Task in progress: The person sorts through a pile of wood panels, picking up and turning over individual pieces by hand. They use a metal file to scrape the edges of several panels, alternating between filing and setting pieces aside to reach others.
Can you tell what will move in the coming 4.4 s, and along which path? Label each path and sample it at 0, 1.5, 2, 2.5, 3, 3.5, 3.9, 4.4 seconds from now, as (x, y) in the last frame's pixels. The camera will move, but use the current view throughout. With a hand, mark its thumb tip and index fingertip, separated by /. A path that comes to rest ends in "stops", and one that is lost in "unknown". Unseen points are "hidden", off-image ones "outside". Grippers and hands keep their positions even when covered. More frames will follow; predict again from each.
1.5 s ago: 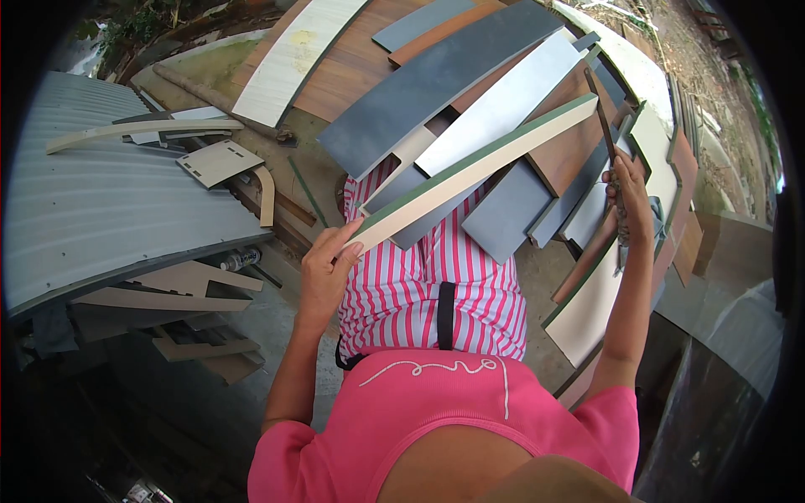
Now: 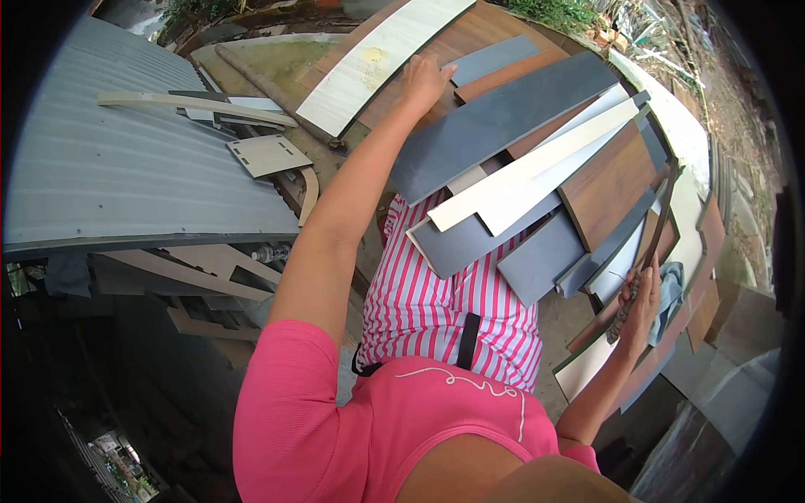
metal file with wrapped handle: (653, 245) (644, 265) (659, 261) (617, 221) (678, 207) (643, 234) (642, 242) (516, 223)
pale wood-grain panel with yellow stain: (377, 60) (380, 37) (508, 105) (557, 184) (556, 183) (545, 171) (520, 161) (519, 190)
left hand: (454, 67)/(439, 59) (308, 77)/(312, 73) (326, 130)/(320, 102) (471, 225)/(454, 171) (453, 223)/(437, 175) (418, 194)/(401, 155) (399, 176)/(390, 144) (408, 177)/(410, 144)
right hand: (651, 268)/(652, 251) (639, 287)/(645, 266) (651, 288)/(656, 267) (639, 313)/(660, 271) (679, 242)/(683, 222) (644, 245)/(639, 232) (644, 256)/(643, 240) (509, 301)/(530, 267)

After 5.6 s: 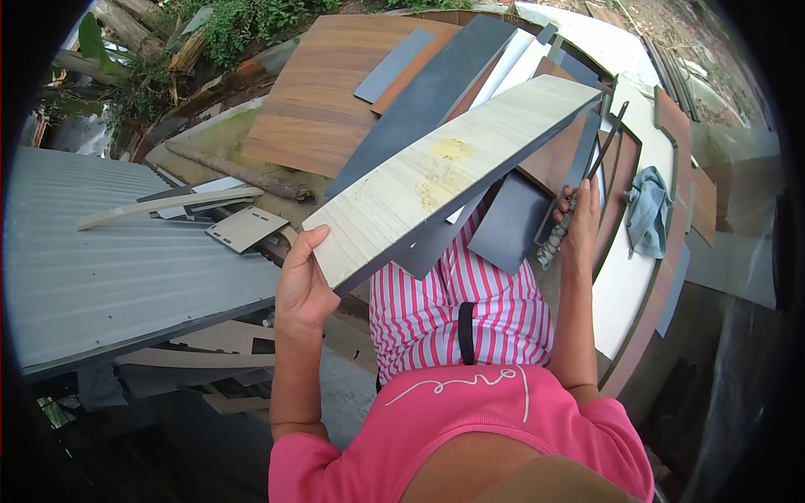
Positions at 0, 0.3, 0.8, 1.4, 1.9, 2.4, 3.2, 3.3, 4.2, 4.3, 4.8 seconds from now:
metal file with wrapped handle: (589, 176) (576, 177) (603, 179) (579, 173) (580, 140) (653, 160) (686, 272) (683, 268) (679, 264) (681, 262) (692, 234)
pale wood-grain panel with yellow stain: (443, 170) (456, 190) (525, 175) (538, 167) (529, 150) stops
long brown notched panel with green edge: (675, 233) (675, 233) (675, 233) (675, 233) (675, 233) (675, 233) (675, 233) (675, 233) (714, 288) (714, 293) (709, 356)
blue-grey cloth rag: (648, 211) (648, 211) (648, 211) (648, 211) (648, 211) (664, 209) (683, 266) (681, 263) (677, 276) stops
left hand: (322, 224)/(345, 210) (348, 235)/(365, 218) (444, 245)/(446, 218) (464, 258)/(471, 238) (474, 245)/(477, 231) (495, 271)/(509, 270) (546, 289)/(554, 292) (561, 301)/(563, 302) (571, 348)/(565, 355) (574, 351)/(571, 352) (594, 361)/(617, 362)
right hand: (584, 180)/(585, 167) (564, 189)/(559, 179) (607, 174)/(602, 164) (572, 188)/(577, 174) (575, 175)/(578, 162) (633, 192)/(652, 177) (690, 270)/(698, 273) (679, 272)/(687, 274) (671, 274)/(674, 273) (673, 273)/(673, 272) (679, 241)/(684, 226)

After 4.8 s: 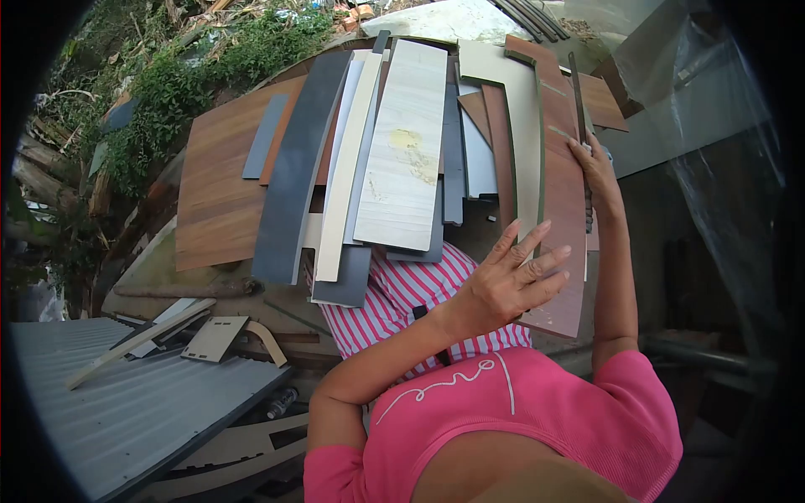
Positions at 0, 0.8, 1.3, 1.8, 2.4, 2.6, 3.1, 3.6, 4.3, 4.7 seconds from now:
metal file with wrapped handle: (581, 126) (481, 65) (350, 136) (243, 359) (298, 260) (315, 172) (292, 237) (332, 108) (397, 11) (412, 29)
long brown notched panel with green edge: (561, 182) (410, 187) (308, 258) (267, 255) (250, 245) (252, 245) (255, 245) (260, 220) (259, 184) (258, 196)
left hand: (540, 288)/(561, 275) (420, 332)/(412, 319) (303, 370)/(282, 328) (241, 357)/(225, 320) (237, 356)/(220, 308) (238, 354)/(223, 306) (240, 355)/(227, 307) (240, 356)/(228, 308) (220, 356)/(211, 318) (220, 350)/(207, 315)
right hand: (570, 139)/(572, 125) (460, 103)/(474, 70) (322, 138)/(337, 90) (328, 321)/(268, 325) (374, 251)/(332, 246) (381, 191)/(348, 172) (366, 220)/(321, 216) (384, 113)/(356, 100) (403, 15)/(394, 6) (405, 28)/(410, 22)

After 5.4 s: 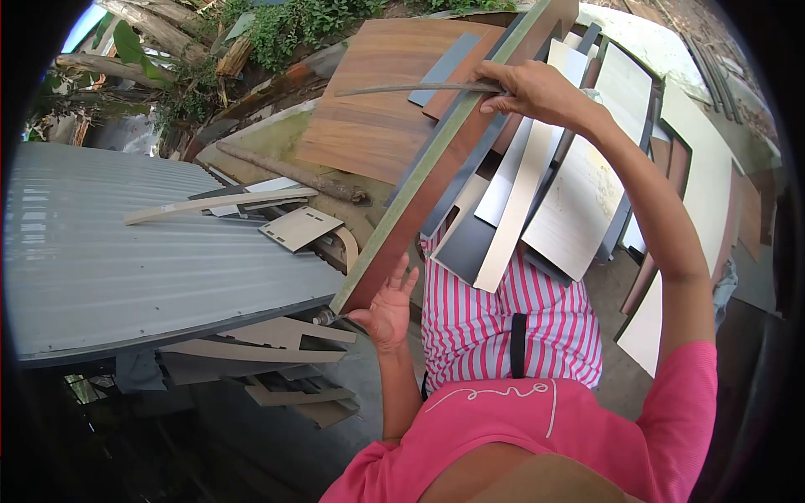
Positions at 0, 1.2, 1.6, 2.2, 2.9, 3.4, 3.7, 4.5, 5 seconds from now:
metal file with wrapped handle: (453, 87) (403, 148) (428, 162) (442, 156) (365, 295) (431, 134) (408, 166) (458, 39) (454, 28)
long brown notched panel with green edge: (443, 157) (420, 177) (419, 185) (420, 183) (363, 226) (365, 215) (370, 204) (370, 188) (368, 183)
left hand: (352, 319)/(366, 255) (366, 306)/(373, 289) (383, 303)/(366, 281) (410, 334)/(389, 300) (346, 317)/(333, 297) (347, 313)/(334, 293) (346, 314)/(332, 293) (342, 315)/(327, 294) (335, 311)/(322, 291)
right hand: (484, 107)/(479, 78) (432, 161)/(415, 137) (458, 179)/(447, 150) (464, 171)/(458, 143) (440, 294)/(389, 288) (476, 156)/(447, 136) (464, 168)/(429, 154) (485, 50)/(467, 37) (486, 34)/(467, 23)

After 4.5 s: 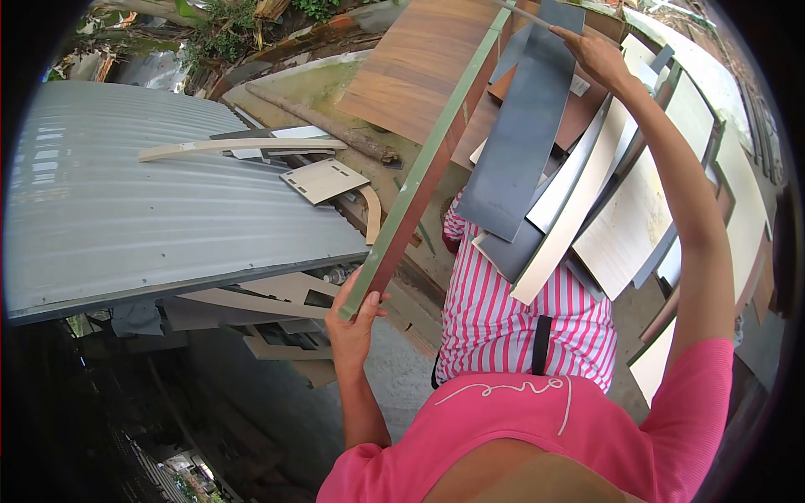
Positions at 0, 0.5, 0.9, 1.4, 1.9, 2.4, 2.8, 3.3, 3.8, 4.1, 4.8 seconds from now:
metal file with wrapped handle: (541, 23) (539, 11) outside (559, 10) (566, 22) (560, 20) (563, 43) (533, 101) (452, 296) (461, 298) (586, 244)
long brown notched panel with green edge: (430, 157) (428, 150) (428, 149) (427, 149) (430, 147) (431, 146) (431, 148) (427, 159) (422, 185) (425, 178) (447, 92)
left hand: (377, 292)/(362, 265) (369, 286)/(356, 261) (369, 285)/(356, 259) (371, 285)/(358, 260) (372, 285)/(358, 260) (373, 284)/(362, 259) (373, 283)/(362, 259) (371, 282)/(363, 259) (385, 288)/(380, 272) (386, 284)/(381, 268) (369, 211)/(383, 206)
right hand: (567, 42)/(551, 23) (571, 26)/(554, 10) (584, 1)/outside (578, 14)/(569, 5) (579, 25)/(570, 15) (577, 24)/(564, 12) (572, 38)/(561, 30) (545, 98)/(527, 95) (473, 295)/(457, 292) (484, 299)/(467, 297) (610, 263)/(581, 248)

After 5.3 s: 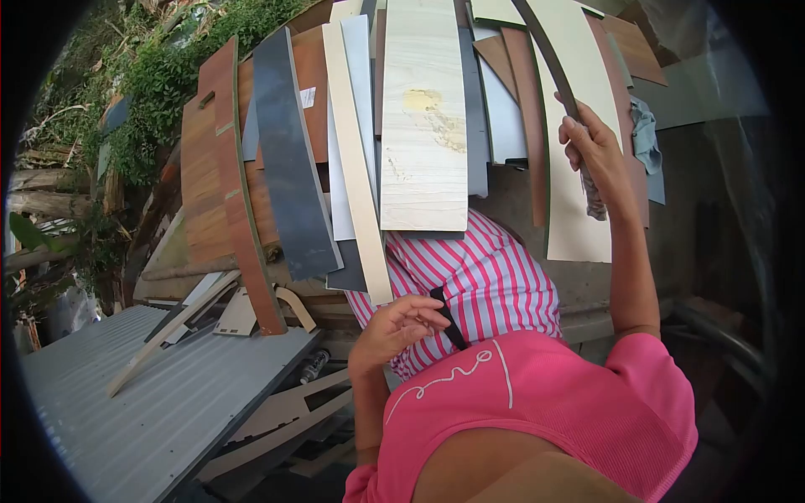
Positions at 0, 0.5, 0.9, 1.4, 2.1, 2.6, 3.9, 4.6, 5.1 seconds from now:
metal file with wrapped handle: (566, 98) (610, 95) (595, 95) (598, 86) (599, 82) (405, 58) (227, 330) (258, 36) outside
wide cream notched panel with green edge: (579, 126) (579, 126) (570, 117) (541, 106) (491, 138) (275, 210) (182, 321) (197, 293) (200, 263)
left hand: (423, 325)/(437, 303) (557, 244)/(555, 249) (533, 245)/(529, 242) (476, 223)/(472, 199) (431, 246)/(426, 203) (280, 404)/(242, 350) (225, 379)/(198, 357) (230, 380)/(214, 363) (234, 378)/(216, 360)
right hand: (568, 119)/(556, 103) (623, 118)/(621, 111) (608, 118)/(601, 113) (600, 90)/(580, 84) (576, 103)/(570, 82) (388, 91)/(373, 81) (303, 287)/(190, 297) outside/(261, 10) unknown

